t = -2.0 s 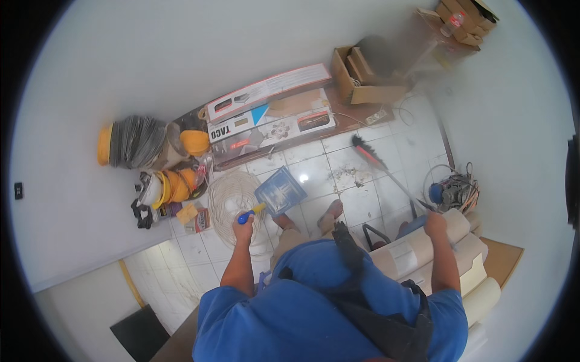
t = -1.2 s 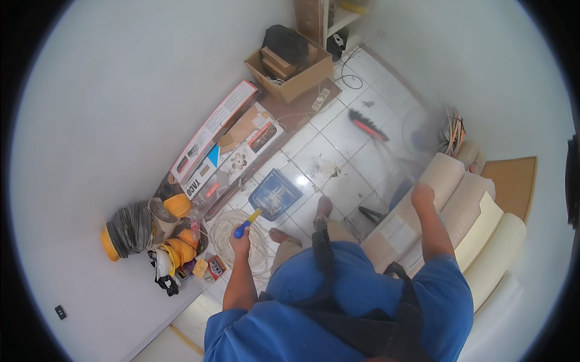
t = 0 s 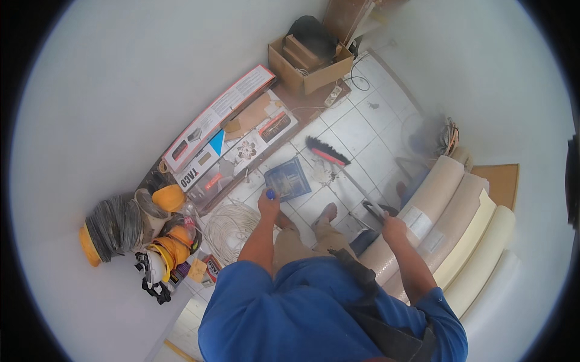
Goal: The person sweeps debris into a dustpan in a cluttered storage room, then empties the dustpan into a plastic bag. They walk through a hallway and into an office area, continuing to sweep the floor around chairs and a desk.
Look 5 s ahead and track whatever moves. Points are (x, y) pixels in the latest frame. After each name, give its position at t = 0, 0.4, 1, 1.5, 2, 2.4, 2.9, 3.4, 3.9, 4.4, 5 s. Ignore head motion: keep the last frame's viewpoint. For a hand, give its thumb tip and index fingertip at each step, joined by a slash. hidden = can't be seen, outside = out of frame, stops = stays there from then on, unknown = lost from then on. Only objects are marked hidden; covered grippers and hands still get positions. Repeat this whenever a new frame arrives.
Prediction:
blue dustpan with yellow and blue handle: (287, 180) (285, 176) (284, 174) (271, 181) (270, 178) (264, 190) (263, 193) (258, 197) (256, 193) (259, 192) (256, 215)
red broom with black bristles and gray handle: (328, 154) (340, 159) (288, 173) (319, 168) (298, 169) (299, 187) (287, 174) (281, 175) (303, 168) (265, 184) (314, 171)
left hand: (278, 193)/(271, 188) (286, 186)/(278, 180) (288, 185)/(282, 179) (269, 197)/(261, 193) (263, 196)/(256, 190) (261, 205)/(255, 200) (256, 209)/(249, 206) (250, 209)/(243, 209) (246, 211)/(240, 208) (257, 207)/(249, 205) (250, 263)/(250, 264)
right hand: (388, 223)/(388, 215) (395, 242)/(397, 235) (370, 247)/(370, 240) (384, 229)/(384, 219) (390, 248)/(391, 238) (368, 252)/(369, 245) (388, 247)/(388, 238) (370, 219)/(367, 210) (393, 241)/(395, 231) (369, 237)/(369, 229) (407, 176)/(409, 170)

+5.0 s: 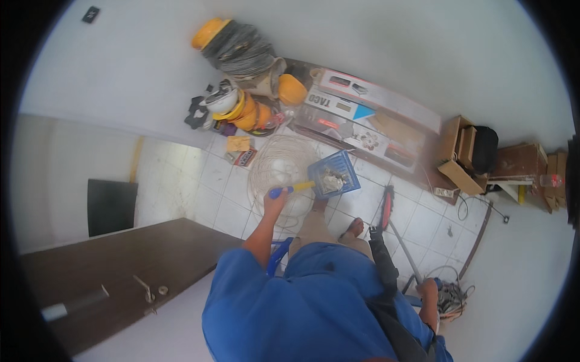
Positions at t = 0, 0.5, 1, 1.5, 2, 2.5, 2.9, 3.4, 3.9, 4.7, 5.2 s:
blue dustpan with yellow and blue handle: (333, 176) (280, 199) (244, 208) (200, 212) (169, 197) (150, 192) (144, 186) (132, 185) (123, 187) (109, 214) (100, 253)
red broom with black bristles and gray handle: (387, 208) (387, 210) (345, 195) (231, 189) (186, 168) (188, 156) (192, 151) (190, 145) hidden hidden hidden
left hand: (285, 189)/(281, 189) (223, 256)/(227, 256) (219, 264)/(230, 263) (202, 262)/(213, 259) (177, 251)/(187, 246) (156, 233)/(166, 232) (148, 221)/(154, 219) (130, 214)/(138, 216) (121, 211)/(128, 213) (113, 224)/(115, 220) (100, 252)/(102, 248)
right hand: (419, 287)/(424, 287) (414, 247)/(417, 248) (407, 212)/(409, 209) (299, 163)/(299, 157) (233, 141)/(234, 137) (208, 124)/(212, 121) (194, 123)/(199, 121) (191, 124)/(194, 122) (173, 141)/(176, 138) (132, 155)/(135, 154) (97, 205)/(98, 204)

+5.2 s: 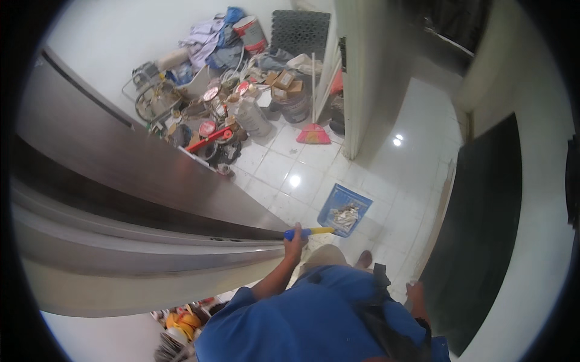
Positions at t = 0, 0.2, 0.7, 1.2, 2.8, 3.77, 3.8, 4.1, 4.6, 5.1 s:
blue dustpan with yellow and blue handle: (344, 210) (340, 182) (293, 171) (274, 164) (275, 159) (275, 158) (275, 158) (274, 159) (275, 155) (275, 154)
crumpled off-white bag: hidden hidden (305, 59) (305, 59) (311, 62) (319, 62) (318, 62) (314, 59) (306, 61) (306, 61)
left hand: (297, 223)/(302, 229) (293, 201)/(298, 205) (262, 180)/(266, 185) (254, 161)/(255, 166) (283, 114)/(283, 116) (268, 159)/(267, 165) (267, 159)/(267, 166) (265, 159)/(265, 165) (259, 151)/(261, 160) (262, 151)/(267, 156)
right hand: (406, 284)/(411, 282) (436, 219)/(441, 216) (348, 167)/(350, 163) (318, 117)/(320, 115) (310, 67)/(309, 60) (321, 53)/(327, 54) (321, 53)/(327, 54) (315, 53)/(320, 50) (290, 78)/(297, 75) (302, 70)/(303, 69)

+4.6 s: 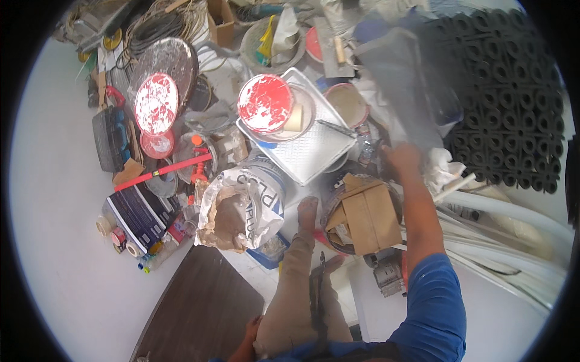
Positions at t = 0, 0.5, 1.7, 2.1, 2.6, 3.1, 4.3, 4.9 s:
white woven plastic sack: hidden hidden hidden outside outside (342, 345) outside outside
left hand: (263, 317)/(260, 315) (269, 324)/(272, 321) outside outside outside outside/(294, 350) outside outside
right hand: (384, 147)/(400, 149) (415, 141)/(417, 138) unknown

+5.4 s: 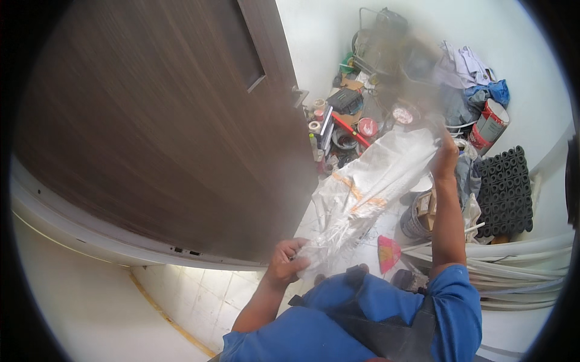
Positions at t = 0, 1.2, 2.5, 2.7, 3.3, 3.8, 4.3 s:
white woven plastic sack: (367, 190) (307, 220) (291, 242) (290, 246) (281, 258) (306, 233) (298, 245)
left hand: (303, 259)/(315, 243) (272, 207)/(274, 198) (253, 220)/(261, 215) (264, 221)/(275, 214) (229, 245)/(246, 235) (265, 252)/(241, 230) (261, 229)/(258, 226)
right hand: (429, 139)/(438, 117) (340, 197)/(336, 168) (304, 244)/(307, 209) (294, 234)/(295, 209) (295, 235)/(290, 217) (301, 226)/(283, 219) (289, 252)/(288, 213)

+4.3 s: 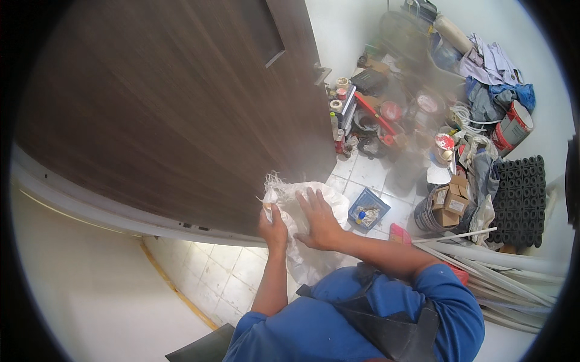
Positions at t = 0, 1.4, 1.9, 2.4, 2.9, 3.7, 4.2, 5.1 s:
blue dustpan with yellow and blue handle: (368, 210) (368, 210) (368, 210) (368, 210) (372, 202) (398, 174) (390, 166) (383, 172)
white woven plastic sack: (310, 226) (300, 221) (298, 218) (308, 179) (327, 180) (358, 172) (374, 189) (348, 218)
left hand: (274, 207)/(271, 203) (271, 206)/(273, 203) (249, 222)/(263, 220) (281, 189)/(281, 191) (302, 178)/(300, 179) (353, 170)/(349, 172) (379, 182)/(374, 187) (369, 202)/(364, 198)
right hand: (300, 232)/(303, 192) (306, 224)/(304, 187) (343, 185)/(347, 168) (361, 227)/(371, 214) (361, 221)/(367, 215) (457, 207)/(463, 209) (449, 167)/(459, 178) (450, 193)/(462, 207)

